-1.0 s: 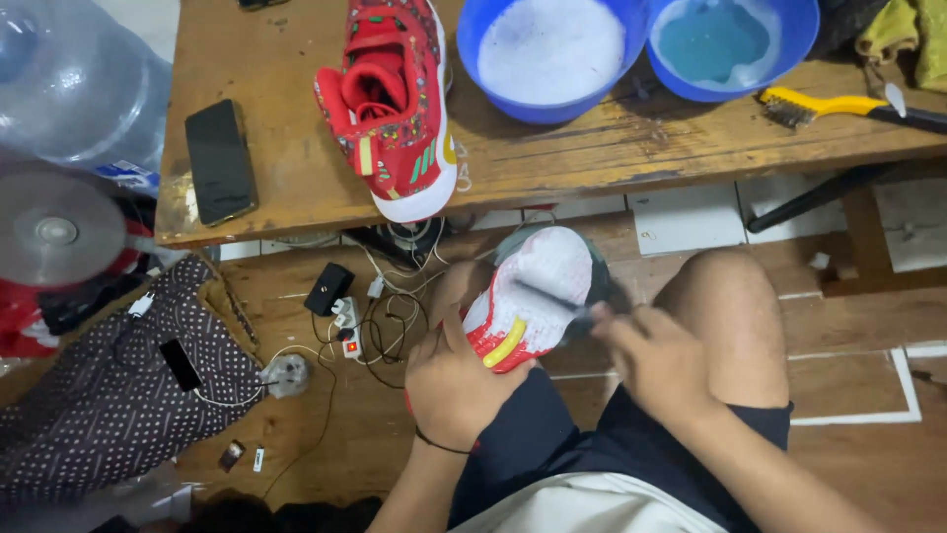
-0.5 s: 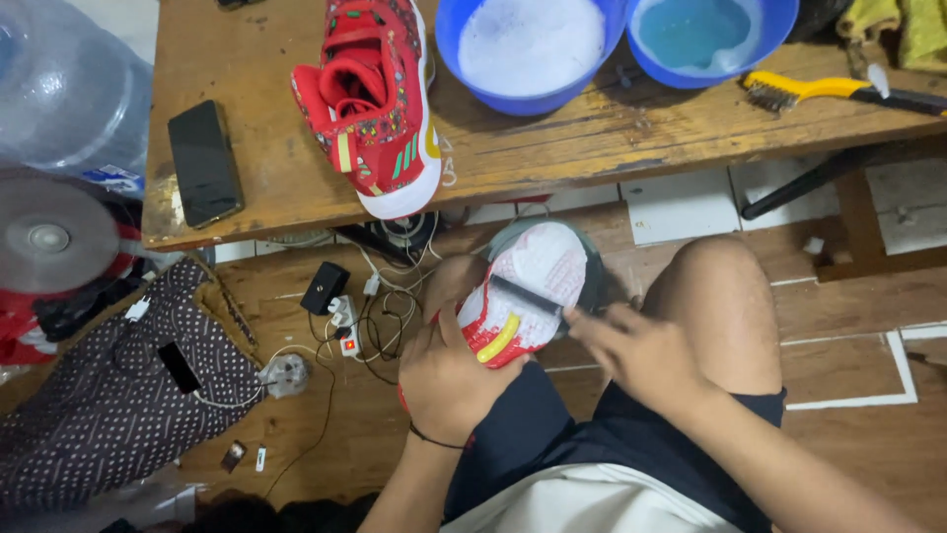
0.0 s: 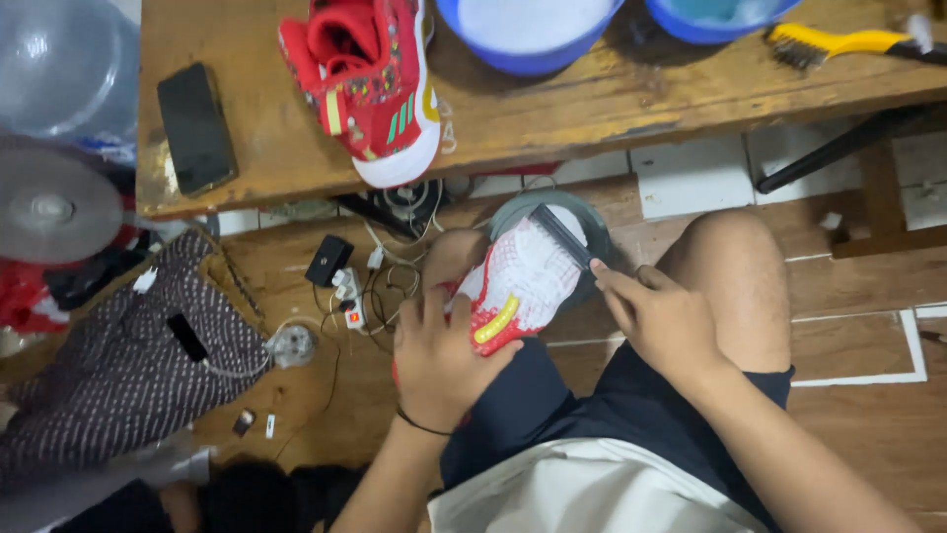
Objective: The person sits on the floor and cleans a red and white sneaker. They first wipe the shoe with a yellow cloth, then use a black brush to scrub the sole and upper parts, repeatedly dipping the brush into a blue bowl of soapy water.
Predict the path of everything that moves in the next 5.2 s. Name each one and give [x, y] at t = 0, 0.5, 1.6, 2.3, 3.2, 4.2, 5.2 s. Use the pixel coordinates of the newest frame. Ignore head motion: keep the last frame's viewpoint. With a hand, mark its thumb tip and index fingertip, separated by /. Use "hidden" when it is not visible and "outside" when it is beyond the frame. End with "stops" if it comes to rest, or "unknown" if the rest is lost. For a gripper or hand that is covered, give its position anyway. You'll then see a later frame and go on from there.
left hand: [516, 337]/[463, 304] [484, 361]/[447, 291] [502, 321]/[444, 263] [502, 320]/[436, 268] [502, 321]/[437, 274] [503, 324]/[437, 274] [489, 355]/[438, 289]
right hand: [608, 287]/[598, 286] [603, 262]/[603, 250] [586, 284]/[588, 275] [563, 315]/[563, 311] [584, 284]/[575, 275] [600, 275]/[592, 266] [629, 314]/[594, 263]

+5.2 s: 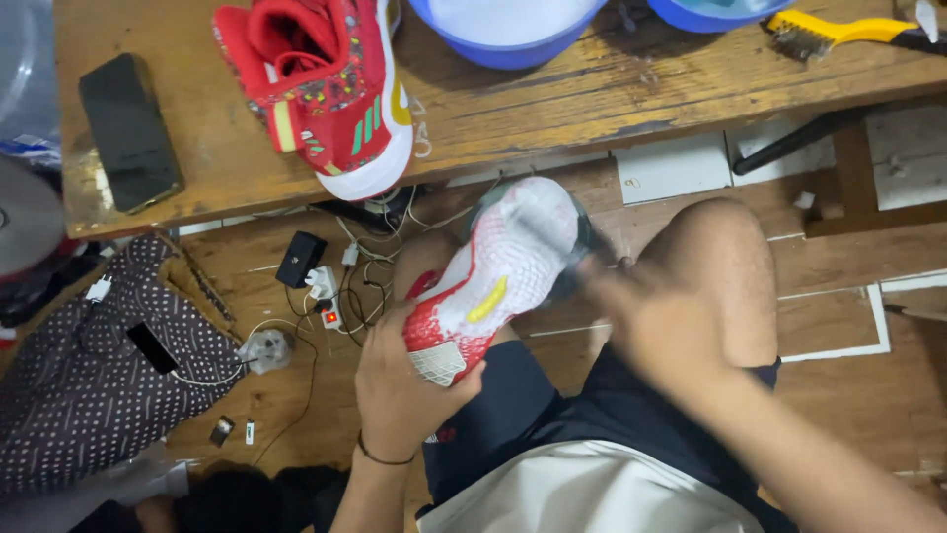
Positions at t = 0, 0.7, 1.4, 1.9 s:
left hand: [478, 367]/[420, 301] [475, 373]/[414, 319] [486, 374]/[431, 321] [478, 385]/[418, 326]
right hand: [622, 316]/[585, 265] [595, 300]/[571, 285] [603, 290]/[585, 264] [621, 282]/[606, 257]

